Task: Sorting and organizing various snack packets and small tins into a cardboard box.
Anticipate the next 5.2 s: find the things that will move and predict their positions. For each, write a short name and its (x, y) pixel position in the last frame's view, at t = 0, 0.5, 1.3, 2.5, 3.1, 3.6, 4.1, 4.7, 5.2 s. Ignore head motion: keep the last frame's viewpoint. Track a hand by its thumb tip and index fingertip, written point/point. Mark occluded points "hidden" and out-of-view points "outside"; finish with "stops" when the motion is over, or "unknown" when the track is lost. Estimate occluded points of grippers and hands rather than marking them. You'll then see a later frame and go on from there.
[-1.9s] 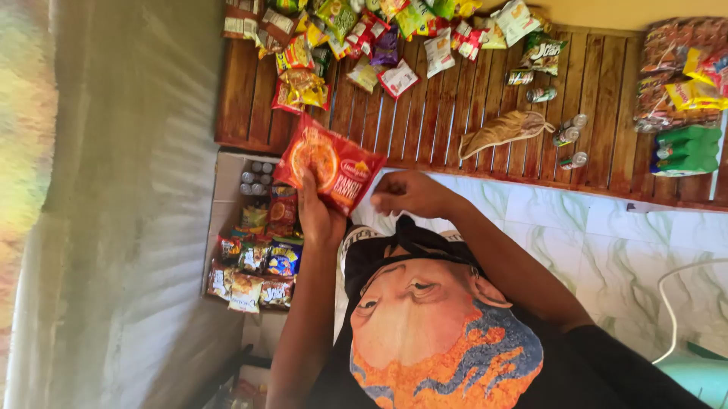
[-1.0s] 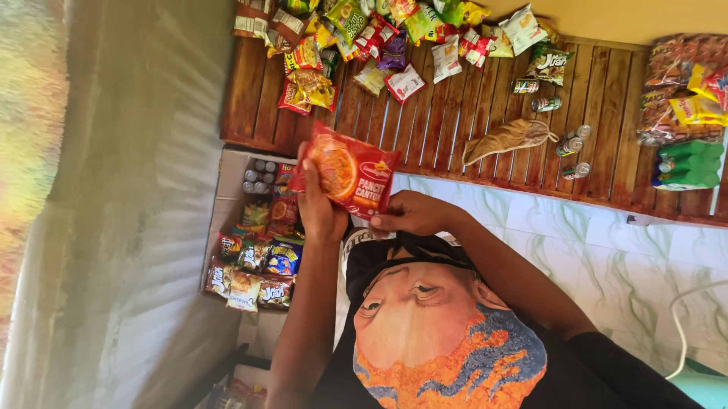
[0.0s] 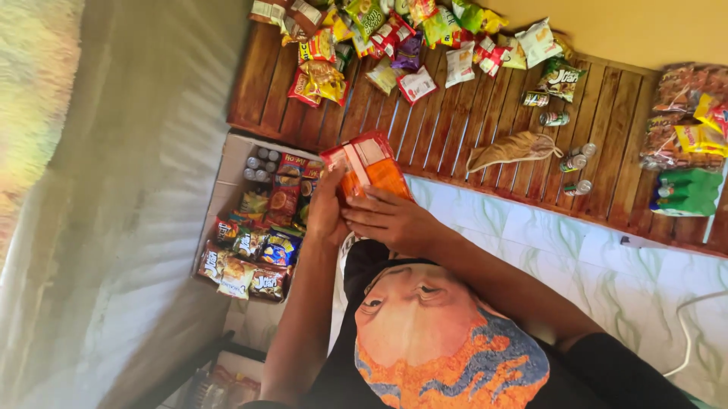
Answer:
red Pancit Canton noodle packet: (369, 169) (378, 216) (387, 223) (377, 166) (375, 161) (392, 172) (382, 204) (352, 183) (354, 195)
left hand: (337, 166)/(349, 158) (354, 196)/(362, 187) (390, 214)/(386, 187) (362, 200)/(359, 193) (382, 205)/(383, 201) (364, 220)/(360, 201) (375, 199)/(378, 189) (339, 182)/(339, 169) (305, 177)/(325, 170)
right hand: (371, 236)/(350, 223) (379, 189)/(378, 162) (370, 183)/(378, 177) (417, 127)/(408, 136) (422, 128)/(408, 130) (425, 126)/(417, 132) (420, 124)/(409, 130) (381, 181)/(375, 181) (377, 197)/(372, 198)

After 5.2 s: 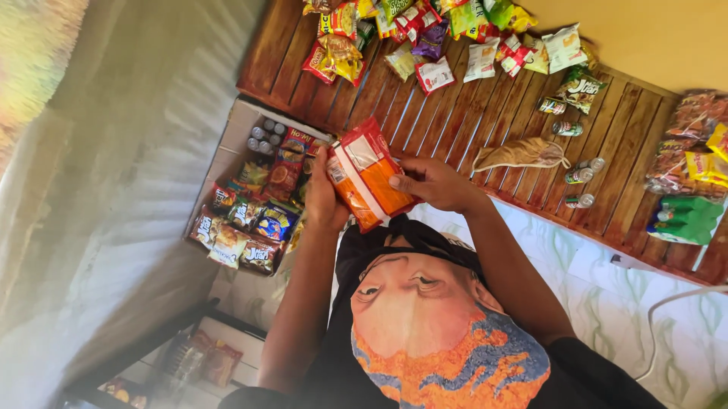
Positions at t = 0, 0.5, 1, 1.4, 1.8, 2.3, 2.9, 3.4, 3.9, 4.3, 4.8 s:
red Pancit Canton noodle packet: (369, 176) (379, 139) (360, 182) (357, 205) (337, 214) (276, 241) (252, 195) (268, 172) (273, 150) (280, 157) (278, 166)
left hand: (320, 150)/(342, 146) (365, 184)/(370, 181) (315, 177)/(337, 164) (314, 181)/(341, 172) (289, 202)/(313, 188) (231, 236)/(256, 220) (225, 214)/(225, 212) (260, 164)/(257, 165) (275, 155)/(260, 158) (289, 164)/(277, 164) (281, 177)/(275, 174)
right hand: (394, 180)/(386, 182) (404, 150)/(396, 150) (389, 183)/(382, 172) (372, 207)/(364, 197) (371, 221)/(371, 225) (274, 239)/(271, 222) (254, 202)/(261, 190) (271, 159)/(272, 143) (279, 148)/(282, 143) (284, 156)/(280, 142) (290, 164)/(282, 156)

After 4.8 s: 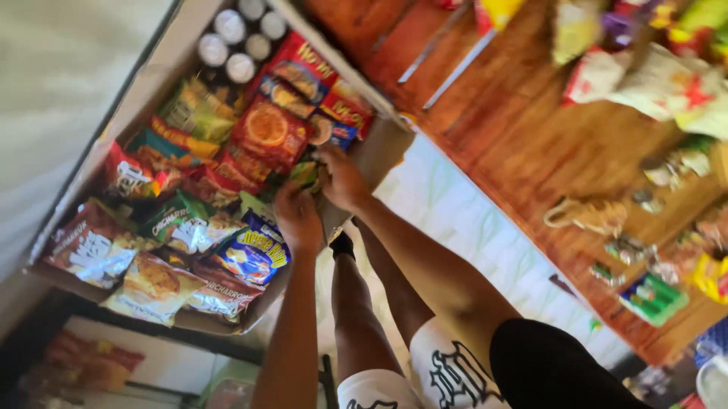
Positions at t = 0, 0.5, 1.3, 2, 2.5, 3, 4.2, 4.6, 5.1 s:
red and white Oishi snack packet: (594, 77) (594, 77) (594, 77) (601, 137) outside outside outside hidden outside
left hand: (304, 194)/(291, 182) (329, 283)/(329, 274) (509, 114)/(506, 104) (533, 138)/(531, 128) (627, 240)/(610, 217) outside outside unknown
right hand: (328, 172)/(316, 154) (451, 253)/(453, 240) (585, 108)/(587, 101) (576, 168)/(596, 135) (674, 232)/(669, 234) outside outside outside outside

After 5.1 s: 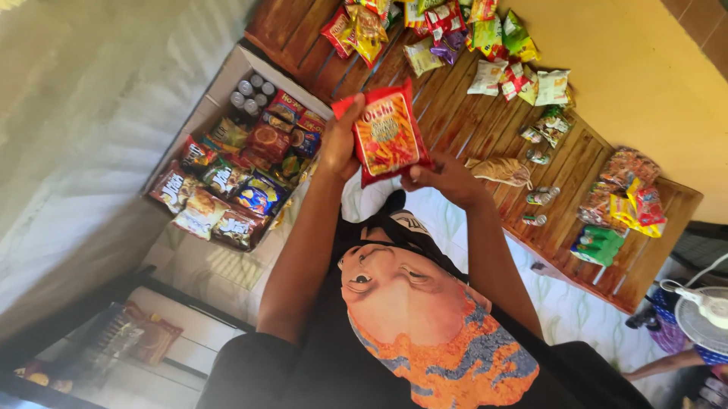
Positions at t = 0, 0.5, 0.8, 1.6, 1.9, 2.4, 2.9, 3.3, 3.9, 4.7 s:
red and white Oishi snack packet: (384, 134) (383, 146) (393, 164) (428, 158) (448, 162) (479, 170) (495, 183) (497, 175) (500, 176) (486, 182)
left hand: (356, 98)/(372, 99) (366, 106)/(380, 113) (387, 124)/(398, 125) (388, 163)/(384, 157) (413, 127)/(404, 131) (451, 128)/(458, 139) (474, 123)/(478, 133) (477, 122)/(465, 126) (499, 112)/(491, 118) (494, 141)/(489, 141)
right hand: (411, 172)/(405, 171) (414, 176)/(405, 165) (423, 141)/(418, 140) (461, 144)/(456, 152) (475, 170)/(460, 164) (513, 169)/(491, 165) (522, 183)/(502, 173) (521, 187)/(505, 181) (519, 159)/(492, 155) (506, 151)/(499, 140)

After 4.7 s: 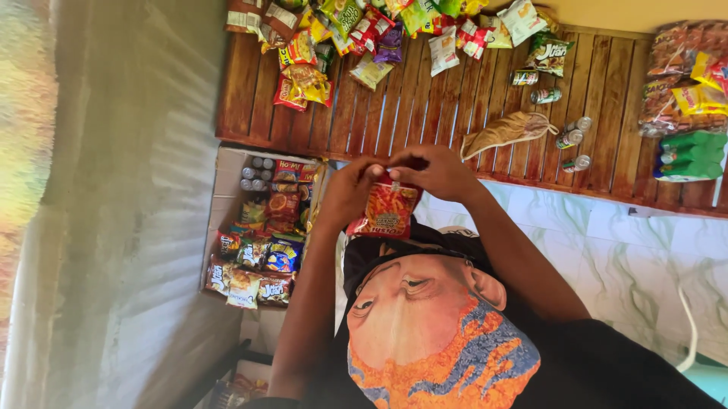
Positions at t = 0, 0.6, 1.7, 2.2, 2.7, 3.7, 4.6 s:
red and white Oishi snack packet: (384, 209) (388, 175) (379, 191) (363, 179) (347, 139) (375, 186) (377, 182)
left hand: (380, 167)/(385, 165) (365, 168)/(365, 174) (335, 154)/(347, 170) (301, 154)/(324, 164) (306, 150)/(329, 148) (380, 187)/(378, 176) (364, 179)/(365, 165)
right hand: (392, 173)/(393, 159) (413, 142)/(419, 144) (380, 162)/(384, 159) (397, 156)/(395, 153) (377, 166)/(369, 163) (386, 152)/(384, 146) (389, 148)/(392, 144)

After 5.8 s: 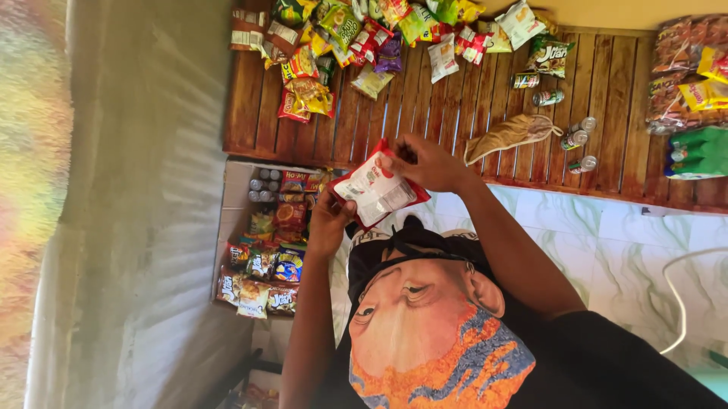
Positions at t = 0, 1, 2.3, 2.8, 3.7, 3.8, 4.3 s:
red and white Oishi snack packet: (378, 187) (371, 184) (293, 202) (289, 205) (306, 211) (306, 214) (292, 208)
left hand: (354, 202)/(349, 182) (325, 183)/(354, 170) (284, 222)/(276, 206) (287, 215)/(292, 219) (311, 222)/(318, 221) (307, 222)/(314, 218) (282, 220)/(290, 215)
right hand: (386, 162)/(393, 158) (380, 146)/(374, 157) (298, 182)/(300, 186) (296, 191)/(299, 191) (304, 217)/(301, 204) (306, 220)/(301, 207) (294, 213)/(295, 211)

